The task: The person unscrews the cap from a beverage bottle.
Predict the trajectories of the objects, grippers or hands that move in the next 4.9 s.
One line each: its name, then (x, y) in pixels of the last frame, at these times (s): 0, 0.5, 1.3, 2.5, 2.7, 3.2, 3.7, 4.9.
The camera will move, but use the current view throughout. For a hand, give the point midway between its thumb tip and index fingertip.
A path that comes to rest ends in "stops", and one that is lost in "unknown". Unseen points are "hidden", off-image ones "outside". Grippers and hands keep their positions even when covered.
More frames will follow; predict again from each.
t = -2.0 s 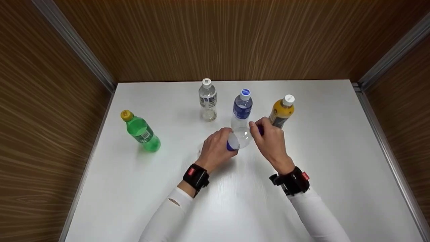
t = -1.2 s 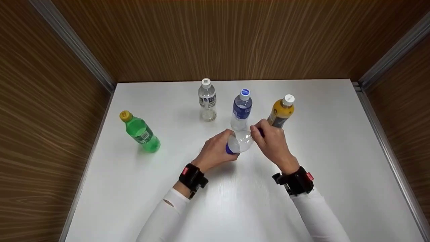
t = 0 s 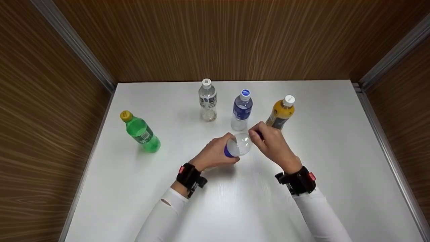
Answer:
clear Pepsi bottle: (229, 147) (228, 147) (221, 143) (221, 143) (221, 143) (222, 143) (221, 143) (218, 142)
left hand: (241, 149) (240, 149) (233, 140) (233, 140) (233, 141) (233, 141) (232, 140) (230, 139)

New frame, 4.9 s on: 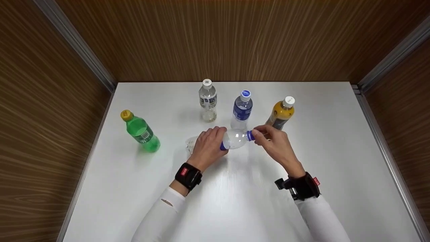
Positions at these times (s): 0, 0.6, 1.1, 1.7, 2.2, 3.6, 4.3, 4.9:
clear Pepsi bottle: (218, 142) (218, 142) (219, 143) (218, 143) (217, 143) (214, 133) (209, 128) (190, 117)
blue bottle cap: (251, 136) (252, 135) (252, 136) (252, 138) (256, 134) (246, 156) stops
left hand: (230, 139) (230, 140) (230, 140) (229, 140) (228, 140) (223, 129) (218, 124) (195, 114)
right hand: (256, 130) (256, 133) (255, 134) (256, 134) (258, 133) (249, 155) (248, 156) (254, 146)

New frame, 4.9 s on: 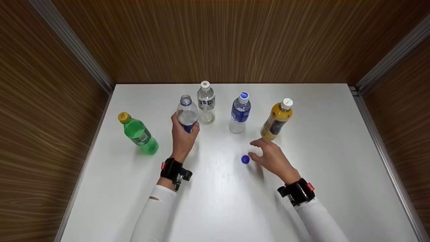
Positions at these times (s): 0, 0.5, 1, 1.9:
clear Pepsi bottle: (188, 119) (179, 110) stops
left hand: (194, 116) (184, 104) (183, 104) (182, 98)

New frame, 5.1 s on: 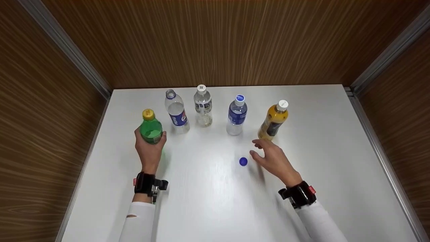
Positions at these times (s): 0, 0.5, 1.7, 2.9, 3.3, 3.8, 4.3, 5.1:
green soda bottle: (152, 134) (175, 135) (210, 147) (214, 151) stops
yellow bottle cap: (148, 114) (188, 117) (238, 136) (243, 142) (244, 142) stops
left hand: (160, 127) (183, 129) (217, 145) (222, 150) (224, 151) (226, 153) (227, 156) (226, 150)
right hand: (254, 146) (255, 145) (253, 130) (246, 140) (248, 141) (249, 142) (249, 143) (250, 138)

